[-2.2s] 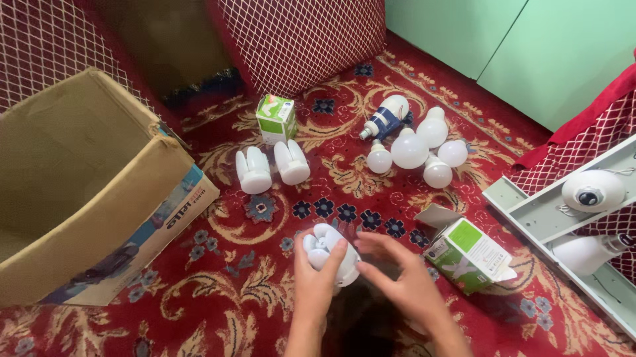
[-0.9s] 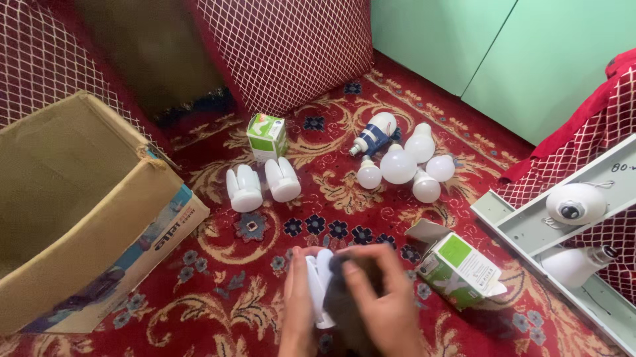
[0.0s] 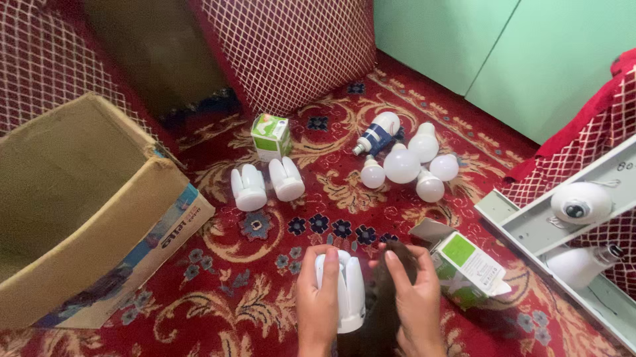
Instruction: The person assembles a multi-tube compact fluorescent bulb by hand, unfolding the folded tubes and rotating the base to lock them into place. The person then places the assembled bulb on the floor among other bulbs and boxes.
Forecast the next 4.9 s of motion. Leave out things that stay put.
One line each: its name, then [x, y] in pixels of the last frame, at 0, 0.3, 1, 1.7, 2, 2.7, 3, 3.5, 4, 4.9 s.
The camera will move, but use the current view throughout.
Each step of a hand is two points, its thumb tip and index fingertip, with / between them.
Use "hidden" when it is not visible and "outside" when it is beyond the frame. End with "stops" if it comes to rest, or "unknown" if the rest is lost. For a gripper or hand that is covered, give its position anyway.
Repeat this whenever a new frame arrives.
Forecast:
white folding multi-petal bulb: [341, 290] [332, 285] [331, 277] [325, 276] [331, 273] [326, 286] [298, 272] [329, 286] [306, 273] [322, 265]
dark brown cloth: [386, 293] [368, 296] [358, 286] [354, 295] [360, 295] [354, 301] [347, 303] [348, 295] [346, 304] [353, 301]
left hand: [330, 252]/[337, 255] [329, 253]/[328, 257] [343, 256]/[332, 257] [324, 249]/[323, 252] [342, 253]/[332, 253] [333, 258]/[333, 258] [299, 254]/[302, 255] [329, 261]/[332, 255] [288, 256]/[298, 254] [304, 249]/[321, 253]
right hand: [388, 253]/[392, 247] [370, 261]/[372, 246] [359, 259]/[360, 249] [346, 280]/[357, 254] [357, 268]/[363, 252] [367, 263]/[362, 244] [317, 293]/[318, 259] [357, 261]/[347, 243] [321, 305]/[333, 271] [328, 292]/[331, 259]

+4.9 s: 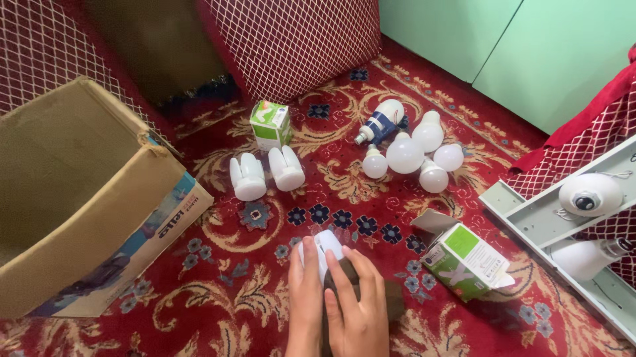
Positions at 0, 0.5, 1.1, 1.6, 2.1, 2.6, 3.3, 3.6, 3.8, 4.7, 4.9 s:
white folding multi-petal bulb: [324, 258] [351, 289] [317, 266] [331, 261] [332, 264] [311, 267] [343, 279] [320, 265] [332, 273] [341, 276] [313, 264]
dark brown cloth: [356, 296] [369, 316] [349, 295] [357, 294] [349, 289] [354, 291] [365, 296] [353, 293] [359, 301] [366, 298] [346, 292]
left hand: [305, 241]/[323, 245] [358, 265]/[358, 267] [303, 248]/[316, 247] [316, 245]/[324, 235] [321, 249]/[336, 248] [304, 241]/[301, 243] [350, 254]/[335, 247] [320, 246]/[311, 242] [324, 246]/[322, 241] [329, 258]/[338, 249] [281, 248]/[314, 246]
right hand: [330, 286]/[333, 253] [376, 239]/[368, 218] [344, 278]/[343, 248] [354, 271]/[358, 247] [348, 276]/[349, 241] [343, 282]/[342, 251] [374, 259]/[356, 243] [345, 286]/[354, 258] [369, 266]/[359, 253] [376, 254]/[360, 242] [361, 275]/[358, 260]

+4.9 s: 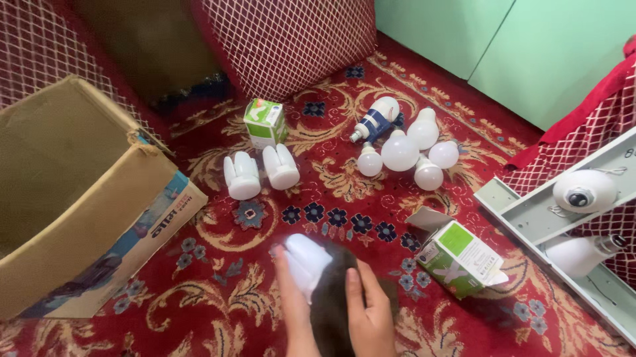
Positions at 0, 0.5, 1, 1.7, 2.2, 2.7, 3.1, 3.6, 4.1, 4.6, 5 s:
white folding multi-petal bulb: [306, 264] [307, 262] [331, 268] [332, 255] [327, 250] [327, 251] [329, 251] [321, 254] [322, 250] [316, 253] [327, 250]
dark brown cloth: [340, 293] [359, 299] [366, 297] [358, 294] [350, 302] [362, 309] [356, 301] [358, 311] [346, 309] [350, 314] [356, 308]
left hand: [274, 249]/[307, 246] [278, 253]/[307, 240] [320, 254]/[330, 251] [324, 251]/[335, 242] [318, 248]/[339, 244] [316, 245]/[336, 240] [322, 250]/[338, 240] [315, 251]/[324, 240] [315, 251]/[325, 240] [298, 250]/[322, 239] [323, 251]/[337, 242]
right hand: [355, 275]/[352, 260] [353, 278]/[364, 267] [362, 269]/[367, 258] [346, 267]/[353, 260] [337, 277]/[340, 268] [361, 265]/[371, 261] [347, 262]/[354, 254] [353, 269]/[360, 259] [333, 273]/[340, 263] [340, 277]/[346, 269] [352, 263]/[359, 260]

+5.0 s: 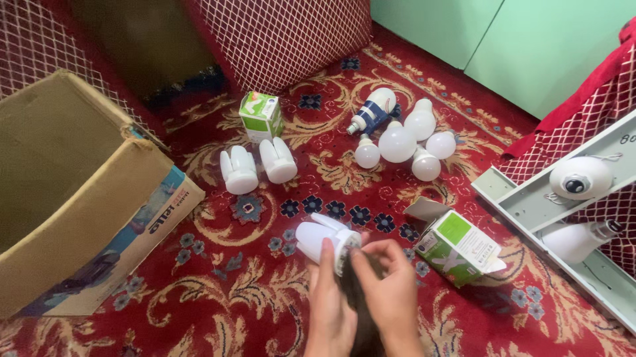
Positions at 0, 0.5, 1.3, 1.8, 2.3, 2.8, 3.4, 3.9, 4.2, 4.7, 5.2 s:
white folding multi-petal bulb: [328, 242] [324, 242] [316, 239] [314, 247] [339, 243] [373, 256] [391, 257] [383, 255] [365, 244] [352, 253] [359, 263]
dark brown cloth: [360, 297] [356, 299] [352, 294] [417, 298] stops
left hand: [324, 243]/[338, 233] [317, 246]/[323, 232] [322, 243]/[315, 227] [300, 243]/[318, 229] [329, 241]/[340, 229] [358, 253]/[376, 231] [374, 258]/[389, 238] [369, 260]/[377, 229] [344, 251]/[358, 234] [316, 241]/[352, 234] [321, 244]/[359, 246]
right hand: [353, 255]/[360, 251] [343, 266]/[347, 263] [345, 264]/[346, 253] [363, 258]/[365, 256] [348, 275]/[358, 228] [363, 294]/[386, 216] [377, 288]/[407, 222] [376, 294]/[404, 217] [413, 254]/[410, 218] [380, 283]/[400, 222] [356, 298]/[387, 220]

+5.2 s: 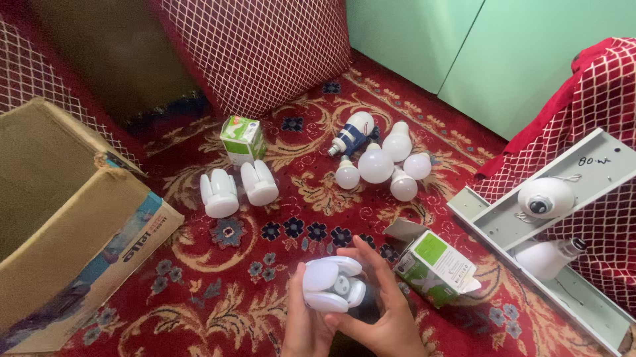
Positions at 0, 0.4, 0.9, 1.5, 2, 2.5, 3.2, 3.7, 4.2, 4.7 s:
white folding multi-petal bulb: [332, 284] [325, 293] [326, 291] [359, 267] [385, 264] stops
left hand: [296, 265]/[333, 265] [295, 270]/[329, 270] [298, 269]/[335, 267] [360, 279]/[340, 254] [403, 294]/[367, 264] [398, 290]/[370, 265] [395, 289]/[362, 265] [395, 286]/[366, 265] [391, 291]/[366, 273] [393, 295]/[369, 276]
right hand: [327, 319]/[357, 240] [318, 329]/[333, 260] [318, 324]/[334, 256] [342, 288]/[373, 244] [378, 280]/[403, 248] [373, 283]/[397, 249] [374, 283]/[398, 248] [376, 282]/[396, 245] [369, 285]/[395, 245] [369, 286]/[398, 245]

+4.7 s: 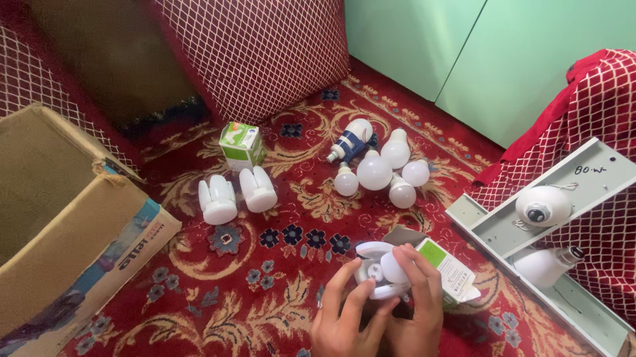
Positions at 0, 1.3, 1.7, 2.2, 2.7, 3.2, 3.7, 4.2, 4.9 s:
white folding multi-petal bulb: [383, 270] [383, 275] [383, 275] [382, 275] [385, 275] [386, 276] [381, 276] [379, 273] [334, 290]
left hand: [394, 303]/[370, 284] [398, 306]/[370, 289] [395, 305]/[370, 292] [397, 307]/[371, 288] [397, 303]/[370, 287] [397, 309]/[373, 293] [393, 308]/[368, 287] [390, 305]/[374, 275] [364, 299]/[334, 263]
right hand: [369, 294]/[398, 253] [373, 297]/[402, 254] [371, 299]/[400, 256] [371, 298]/[399, 257] [370, 296]/[400, 255] [375, 297]/[403, 256] [367, 296]/[398, 257] [358, 296]/[395, 255] [337, 323]/[346, 267]

